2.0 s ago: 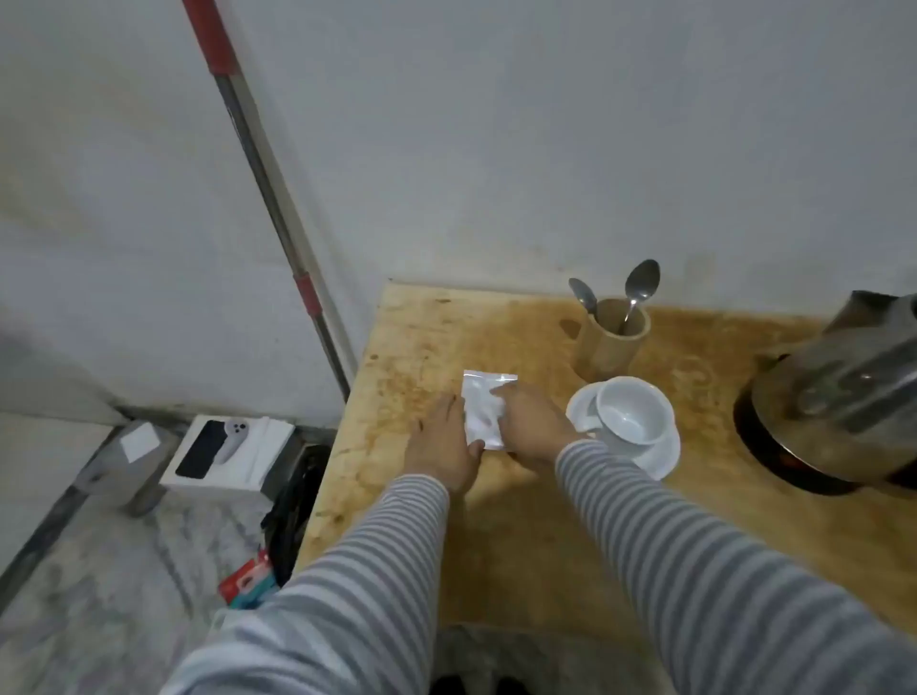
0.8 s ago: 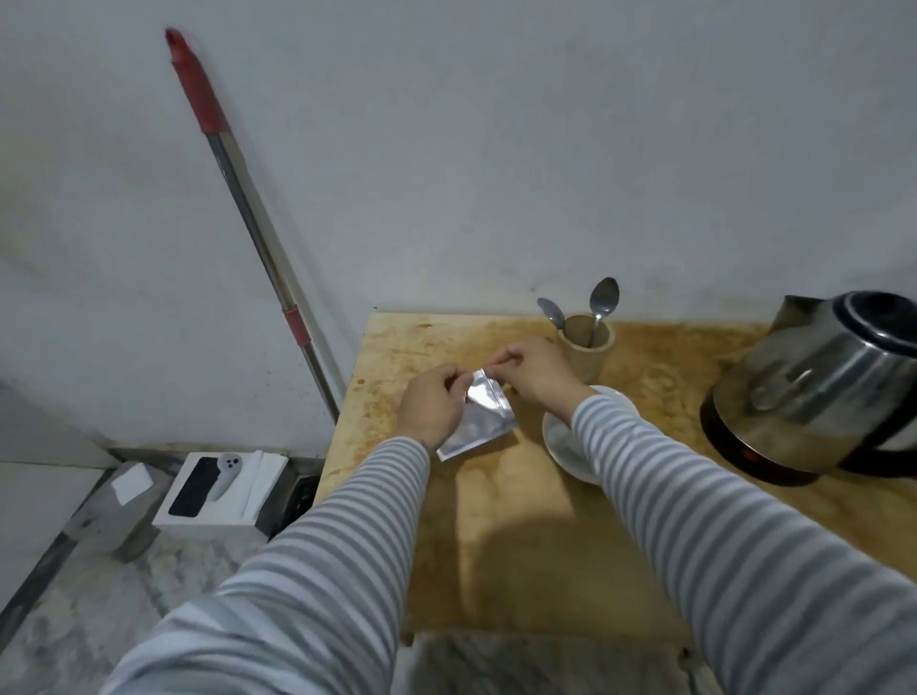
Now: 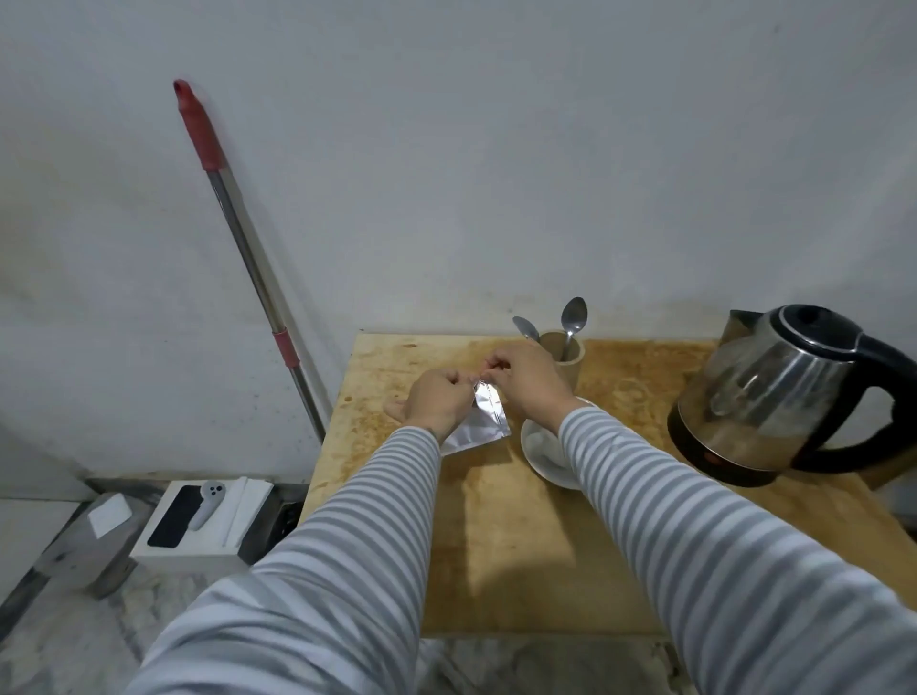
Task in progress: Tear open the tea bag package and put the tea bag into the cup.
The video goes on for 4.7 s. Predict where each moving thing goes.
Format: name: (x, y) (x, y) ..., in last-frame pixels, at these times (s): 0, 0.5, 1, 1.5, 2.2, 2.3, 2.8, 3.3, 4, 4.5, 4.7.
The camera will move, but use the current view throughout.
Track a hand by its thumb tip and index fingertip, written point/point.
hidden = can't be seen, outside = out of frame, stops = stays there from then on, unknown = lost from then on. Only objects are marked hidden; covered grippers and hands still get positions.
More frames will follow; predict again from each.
silver foil tea packet: (477, 418) (473, 411) (475, 413) (434, 362) (454, 375) (459, 363) (464, 398) (465, 404) (454, 394) (414, 363) (391, 352)
thin foil strip: hidden hidden hidden hidden hidden hidden hidden hidden hidden (455, 378) (464, 406)
left hand: (464, 374)/(467, 400) (478, 366)/(474, 395) (471, 364)/(479, 385) (403, 325)/(417, 336) (450, 345)/(438, 332) (463, 370)/(448, 344) (451, 367)/(460, 370) (464, 362)/(471, 382) (438, 352)/(451, 371) (382, 323)/(400, 329) (357, 314)/(376, 321)
right hand: (484, 373)/(483, 382) (488, 371)/(488, 372) (489, 362)/(483, 369) (501, 408)/(493, 415) (481, 378)/(488, 392) (484, 370)/(489, 379) (477, 349)/(485, 353) (489, 359)/(484, 363) (470, 368)/(466, 377) (477, 393)/(475, 401) (500, 417)/(491, 426)

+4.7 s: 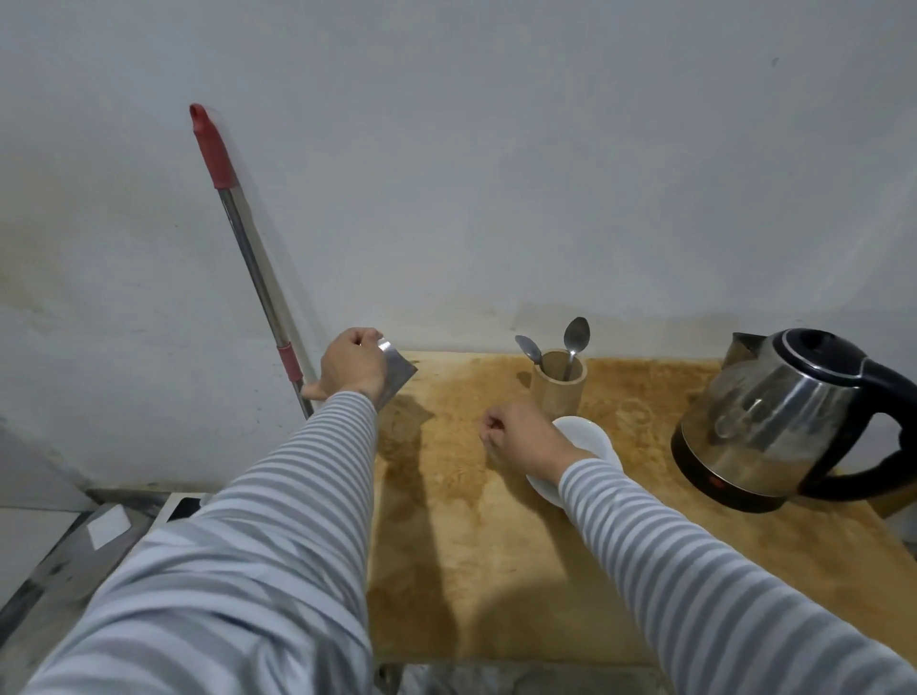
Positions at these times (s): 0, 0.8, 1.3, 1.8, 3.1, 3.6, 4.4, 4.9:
silver foil tea packet: (393, 370) (458, 405) (577, 393) (619, 424) (584, 424) (588, 427) (588, 429) (594, 443)
thin foil strip: (464, 425) (496, 538) hidden hidden hidden hidden hidden hidden
left hand: (360, 332)/(379, 339) (435, 367)/(440, 375) (538, 362)/(540, 365) (568, 430)/(571, 402) (586, 427)/(581, 423) (591, 428)/(580, 423) (587, 433)/(579, 418) (578, 415)/(585, 428)
right hand: (500, 436)/(491, 446) (484, 496)/(482, 507) (562, 428)/(556, 425) (651, 438)/(652, 425) (605, 400)/(588, 401) (605, 404)/(588, 404) (612, 409)/(597, 410) (618, 425)/(598, 426)

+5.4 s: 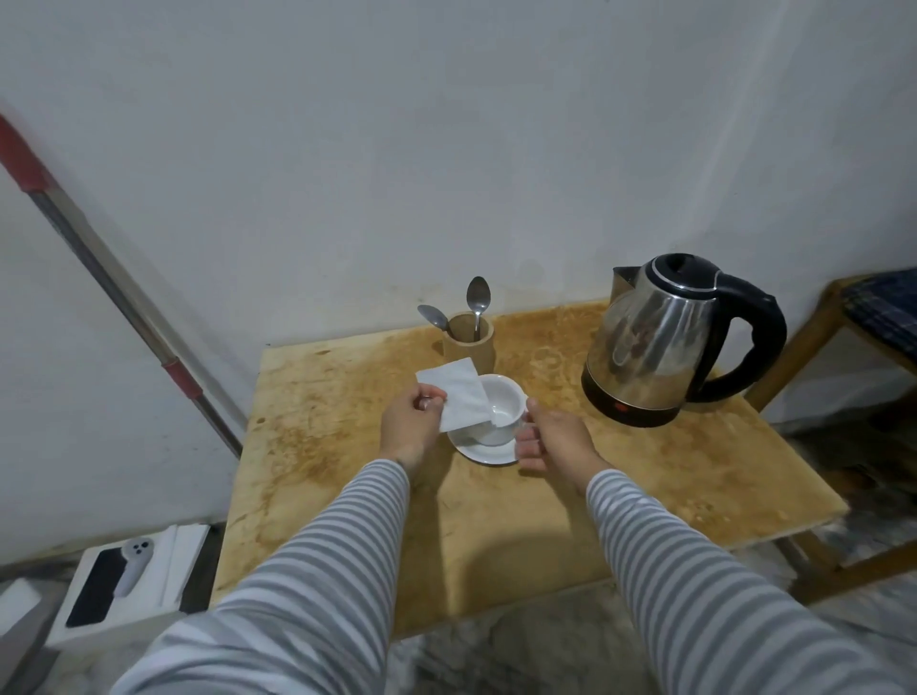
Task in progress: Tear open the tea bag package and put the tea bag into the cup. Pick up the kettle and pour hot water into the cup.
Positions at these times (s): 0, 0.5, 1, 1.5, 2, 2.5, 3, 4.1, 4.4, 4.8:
silver foil tea packet: (454, 394) (533, 392) (571, 441) (578, 445) stops
steel electric kettle with black handle: (658, 340) (658, 340) (658, 340) (658, 340) (662, 343) (659, 343) (654, 324) (630, 370) (634, 377) (629, 378)
left hand: (433, 401)/(446, 399) (475, 404)/(457, 389) (496, 431)/(474, 398) (501, 435)/(472, 402) (503, 434)/(478, 401) (501, 433)/(479, 402) (501, 432)/(477, 400) (500, 433)/(472, 405) (465, 424)/(465, 423) (461, 421)/(467, 426)
right hand: (524, 406)/(518, 423) (572, 411)/(566, 408) (613, 445)/(614, 447) (673, 423)/(671, 420) (748, 347)/(772, 333) (744, 336)/(737, 340) (740, 293)/(737, 295) (678, 300)/(694, 314) (665, 307)/(673, 306) (651, 307)/(661, 303)

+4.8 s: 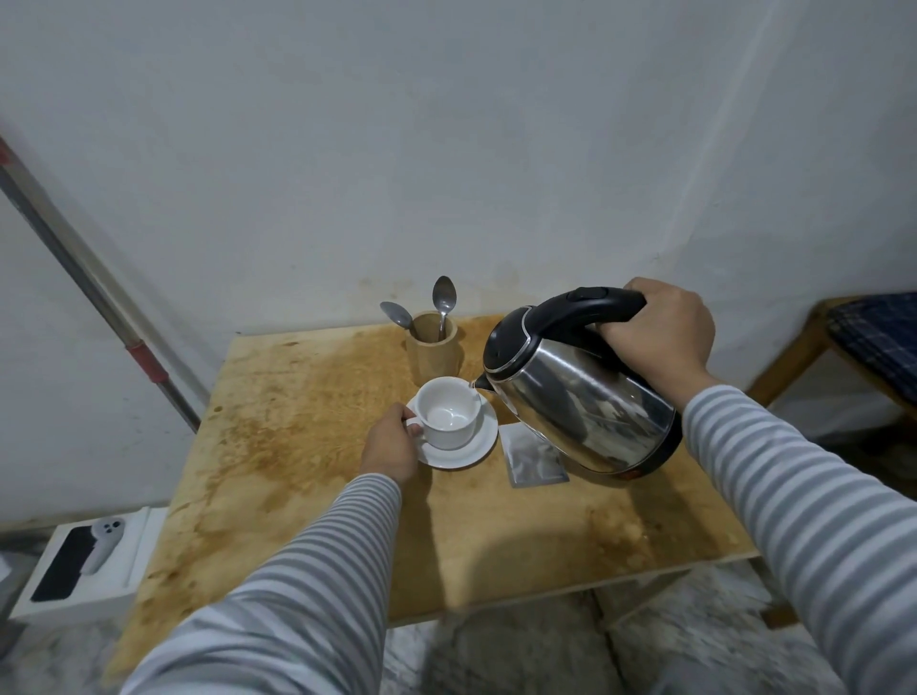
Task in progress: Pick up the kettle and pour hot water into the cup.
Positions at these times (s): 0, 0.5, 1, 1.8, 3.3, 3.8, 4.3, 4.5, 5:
steel electric kettle with black handle: (579, 388) (580, 383) (590, 375) (602, 369) (575, 393) (582, 353) (639, 355) (639, 354) (624, 345)
right hand: (600, 316)/(611, 314) (597, 307)/(610, 306) (606, 298)/(618, 295) (631, 293)/(636, 287) (600, 321)/(608, 319) (662, 306)/(663, 310) (723, 360)/(735, 355) (714, 363)/(725, 359) (694, 347)/(699, 345)

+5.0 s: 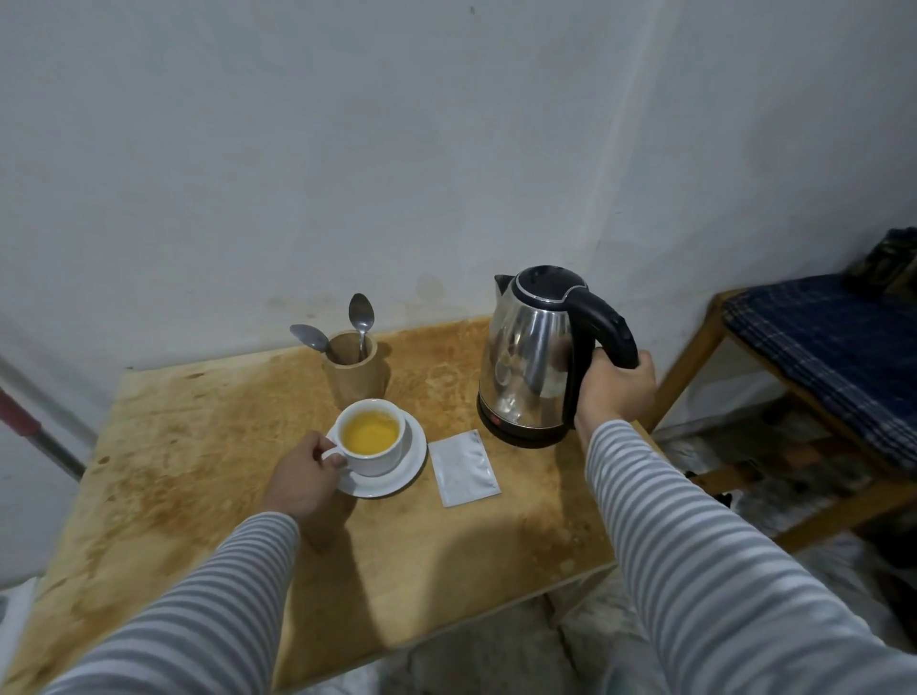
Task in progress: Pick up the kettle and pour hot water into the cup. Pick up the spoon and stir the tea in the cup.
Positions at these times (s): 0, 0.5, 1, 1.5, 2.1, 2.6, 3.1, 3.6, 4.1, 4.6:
metal spoon: (318, 344) (318, 344) (318, 344) (318, 344) (318, 344) (323, 323) (356, 295) (378, 425) stops
right hand: (603, 352)/(607, 349) (602, 364)/(607, 362) (599, 394)/(616, 390) (432, 396)/(419, 393) (359, 339)/(358, 350) (333, 331)/(332, 344) (374, 306)/(371, 315) (400, 396)/(390, 409) (402, 407)/(396, 419) (399, 404)/(401, 418)

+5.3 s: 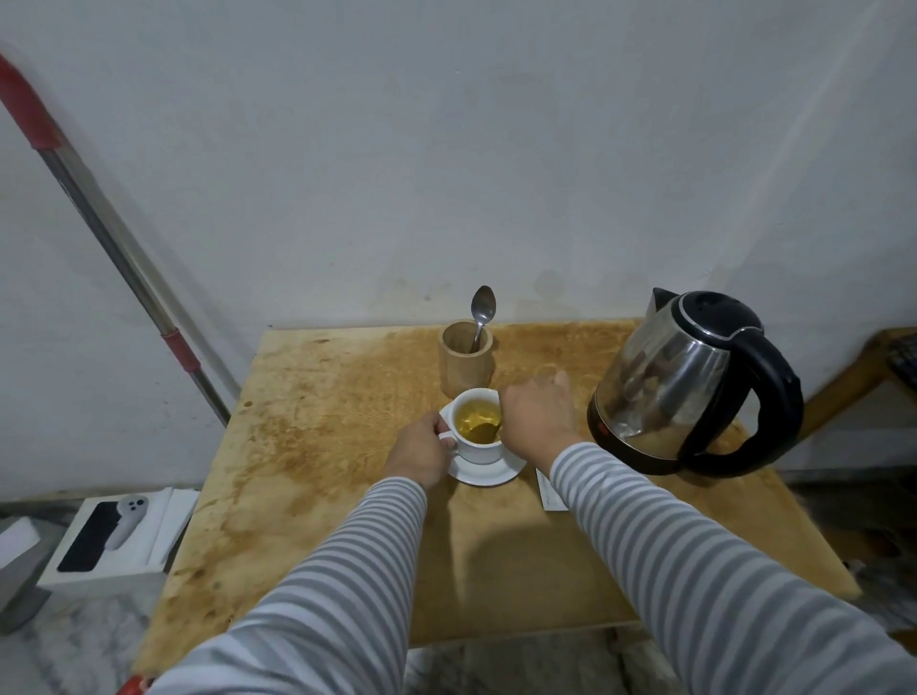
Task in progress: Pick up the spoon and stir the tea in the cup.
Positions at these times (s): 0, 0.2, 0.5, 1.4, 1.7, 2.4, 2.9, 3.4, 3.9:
metal spoon: (493, 428) (497, 419) (497, 428) (502, 418) (496, 425) (523, 402) (547, 402) (572, 468) (565, 480)
left hand: (449, 435)/(450, 440) (448, 435)/(449, 440) (448, 435)/(451, 440) (449, 434)/(450, 440) (448, 436)/(449, 440) (453, 435)/(449, 438) (450, 436)/(449, 440) (450, 434)/(450, 432) (435, 480)/(429, 439)
right hand: (517, 412)/(512, 413) (522, 399)/(514, 403) (518, 411)/(515, 410) (523, 400)/(517, 401) (523, 410)/(512, 413) (565, 393)/(546, 388) (592, 409)/(572, 400) (599, 510)/(589, 474) (588, 527)/(572, 494)

